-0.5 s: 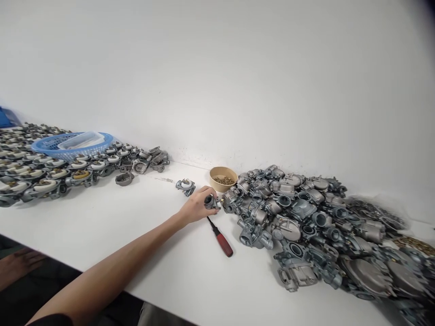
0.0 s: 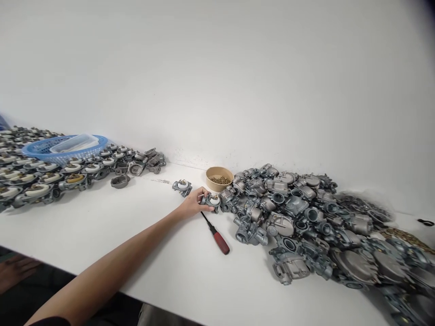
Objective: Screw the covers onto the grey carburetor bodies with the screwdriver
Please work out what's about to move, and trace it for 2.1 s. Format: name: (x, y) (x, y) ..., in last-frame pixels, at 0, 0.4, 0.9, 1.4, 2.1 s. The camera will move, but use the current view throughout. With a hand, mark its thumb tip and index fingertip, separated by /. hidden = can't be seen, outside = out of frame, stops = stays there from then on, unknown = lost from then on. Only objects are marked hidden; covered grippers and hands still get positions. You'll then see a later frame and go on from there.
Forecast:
left hand: (215, 208)/(205, 200) (215, 210)/(205, 203) (210, 215)/(206, 199) (176, 175)/(172, 177) (137, 180)/(126, 175)

